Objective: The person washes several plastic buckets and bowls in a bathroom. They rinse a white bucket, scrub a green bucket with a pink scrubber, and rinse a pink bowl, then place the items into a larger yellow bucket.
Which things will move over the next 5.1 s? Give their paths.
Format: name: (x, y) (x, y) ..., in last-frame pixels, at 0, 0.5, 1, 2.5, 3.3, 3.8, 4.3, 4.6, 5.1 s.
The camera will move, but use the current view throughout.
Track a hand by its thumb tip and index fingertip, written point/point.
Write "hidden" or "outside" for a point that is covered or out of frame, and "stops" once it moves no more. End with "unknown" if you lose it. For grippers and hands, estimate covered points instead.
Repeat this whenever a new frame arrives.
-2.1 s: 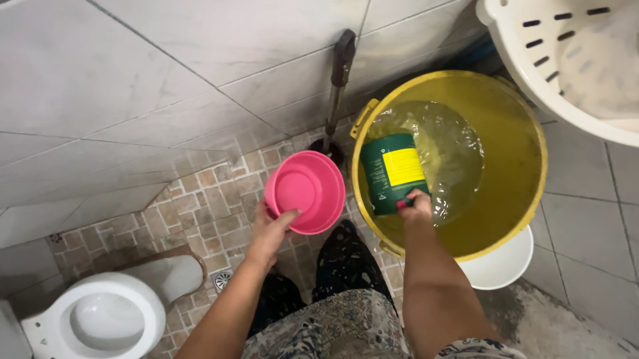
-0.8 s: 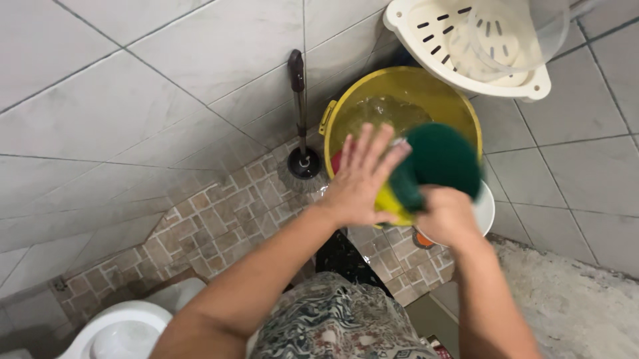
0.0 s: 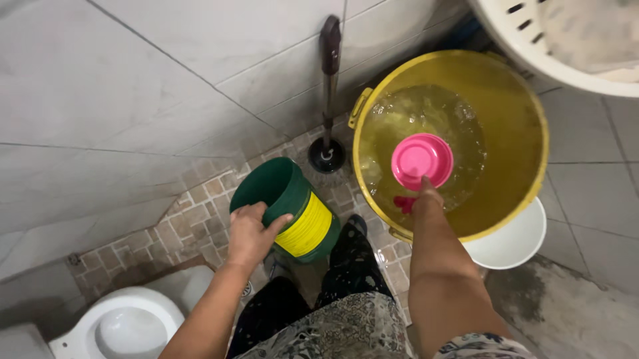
green bucket with yellow label: (286, 210) (286, 197) (282, 204) (295, 189) (297, 191) (298, 178) (301, 175) (277, 172) (224, 225)
pink plastic bowl: (421, 162) (422, 156) (418, 162) outside outside stops
pink scrubbing cloth: (404, 204) (407, 207) (410, 209) (613, 52) outside outside outside (301, 161) (222, 160)
left hand: (290, 218)/(265, 221) (289, 205)/(271, 206) (290, 214)/(276, 203) (297, 184)/(257, 138) (300, 185)/(260, 142) (283, 169)/(276, 158) (271, 161)/(275, 152) (268, 161)/(271, 149) (219, 212)/(231, 212)
right hand: (426, 178)/(421, 189) (436, 180)/(443, 146) (433, 192)/(435, 175) outside outside outside outside (315, 173)/(291, 149) (235, 175)/(222, 135)

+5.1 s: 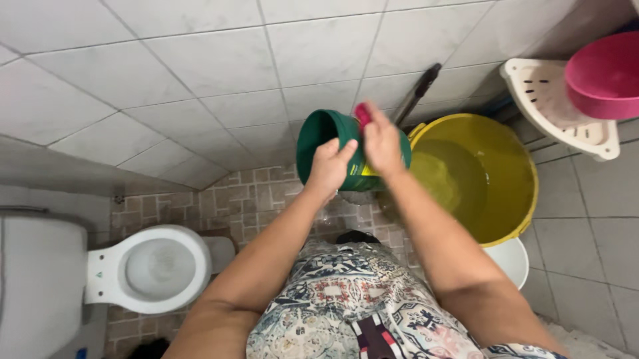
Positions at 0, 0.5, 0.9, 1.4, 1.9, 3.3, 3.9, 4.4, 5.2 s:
green bucket with yellow label: (349, 152) (316, 156) (299, 145) (293, 152) (324, 155) (357, 156) (366, 147) (374, 146) (361, 147)
pink scrubbing cloth: (362, 115) (336, 114) (364, 112) (322, 127) (362, 110) (369, 125) (377, 128) (369, 113) (385, 102)
left hand: (353, 141)/(356, 146) (308, 137)/(313, 150) (318, 149)/(314, 159) (324, 186)/(326, 170) (324, 147)/(339, 141) (383, 194)/(390, 174) (358, 142)/(363, 135) (374, 167)/(376, 153) (378, 192)/(385, 185)
right hand: (369, 124)/(367, 102) (333, 132)/(332, 117) (348, 118)/(350, 109) (324, 143)/(319, 112) (357, 133)/(357, 111) (364, 160)/(360, 127) (374, 158)/(380, 124) (376, 143)/(365, 123) (395, 108)/(386, 102)

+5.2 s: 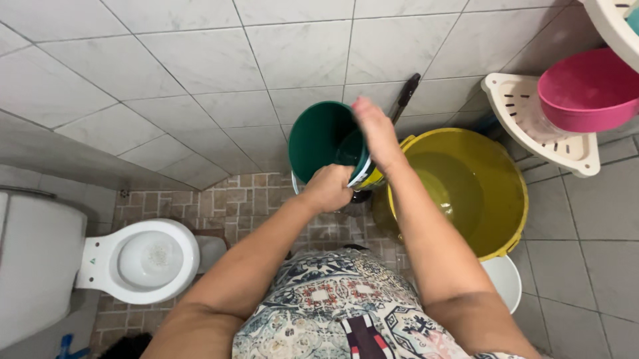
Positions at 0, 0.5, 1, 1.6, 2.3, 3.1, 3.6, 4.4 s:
green bucket with yellow label: (334, 146) (327, 141) (316, 135) (314, 145) (293, 125) (320, 133) (303, 111) (334, 120)
pink scrubbing cloth: (358, 104) (335, 143) (352, 93) (323, 105) (334, 111) (339, 133) (364, 112) (344, 102)
left hand: (349, 190)/(357, 184) (326, 107)/(339, 113) (337, 150)/(344, 138) (334, 172)/(341, 166) (324, 173)/(328, 99) (339, 149)/(351, 128) (336, 145)/(345, 117) (322, 103)/(338, 110)
right hand: (365, 108)/(362, 105) (327, 157)/(331, 121) (348, 114)/(345, 94) (325, 112)/(327, 106) (325, 125)/(331, 90) (340, 98)/(343, 76) (364, 109)/(373, 94) (337, 150)/(334, 109)

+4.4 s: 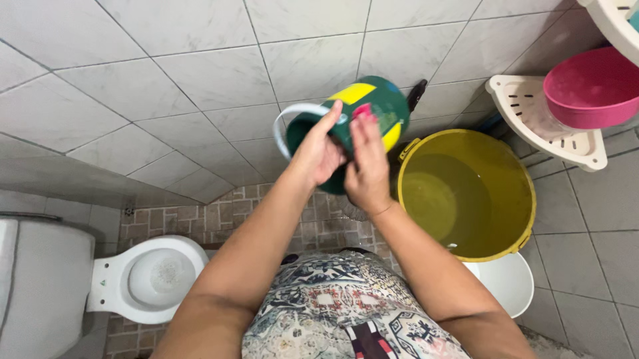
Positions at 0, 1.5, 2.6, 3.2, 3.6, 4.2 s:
green bucket with yellow label: (348, 130) (343, 151) (358, 144) (356, 139) (361, 146) (340, 142)
pink scrubbing cloth: (362, 113) (356, 116) (409, 135) hidden hidden (331, 180)
left hand: (337, 114)/(352, 119) (366, 194)/(367, 183) (336, 147)/(313, 128) (331, 162)/(320, 115) (337, 167)/(335, 122) (305, 154)/(303, 117)
right hand: (356, 160)/(354, 120) (339, 120)/(349, 98) (396, 138)/(402, 120) (361, 146)/(354, 120) (330, 163)/(323, 145) (332, 194)/(329, 192)

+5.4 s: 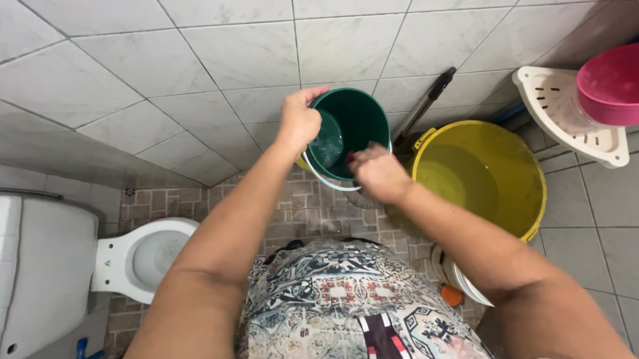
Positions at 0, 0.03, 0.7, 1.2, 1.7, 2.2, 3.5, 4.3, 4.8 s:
green bucket with yellow label: (344, 135) (345, 134) (348, 122) (358, 138) (363, 115) (377, 127) (381, 119) (401, 157) (392, 167)
pink scrubbing cloth: (351, 158) (354, 156) (363, 139) (369, 152) (350, 142) (350, 144) (364, 146) (359, 167) (357, 178)
left hand: (316, 119)/(327, 92) (317, 118)/(327, 90) (314, 143)/(307, 108) (319, 136)/(326, 106) (340, 143)/(341, 141) (335, 140)/(331, 105) (349, 150)/(330, 124) (366, 181)/(352, 138) (361, 179)/(351, 142)
right hand: (364, 185)/(358, 171) (365, 180)/(360, 168) (373, 165)/(366, 150) (374, 179)/(368, 163) (353, 168)/(350, 158) (352, 183)/(348, 152) (373, 171)/(364, 156) (371, 134)/(370, 125) (348, 161)/(345, 158)

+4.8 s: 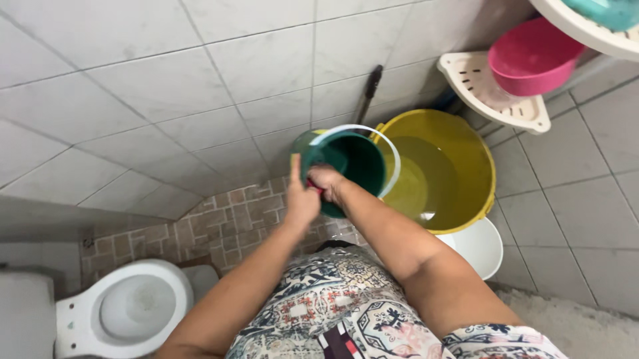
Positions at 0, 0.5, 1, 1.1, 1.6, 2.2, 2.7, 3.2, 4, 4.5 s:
green bucket with yellow label: (339, 170) (332, 160) (333, 152) (336, 159) (338, 152) (304, 160) (262, 173) (265, 184) (293, 187) (286, 189)
pink plastic bowl: (534, 58) (534, 58) (534, 58) (534, 58) (532, 57) (504, 71) (361, 105) (259, 96) (224, 158) (264, 118)
pink scrubbing cloth: (313, 185) (323, 150) (322, 158) (327, 156) (494, 88) (501, 121) (397, 167) (313, 161) (298, 163) (291, 164)
left hand: (312, 187)/(295, 153) (311, 177)/(293, 156) (316, 171)/(305, 157) (318, 177)/(305, 157) (322, 176)/(313, 164) (289, 186)/(289, 179) (245, 209)/(264, 203) (237, 205)/(247, 205) (249, 155)/(258, 151) (276, 181)/(274, 172)
right hand: (301, 171)/(298, 168) (309, 133)/(309, 138) (314, 155)/(318, 154) (322, 158)/(319, 146) (535, 52)/(513, 73) (509, 102)/(498, 100) (391, 144)/(384, 145) (304, 137)/(300, 132) (253, 127)/(242, 125) (294, 138)/(292, 137)

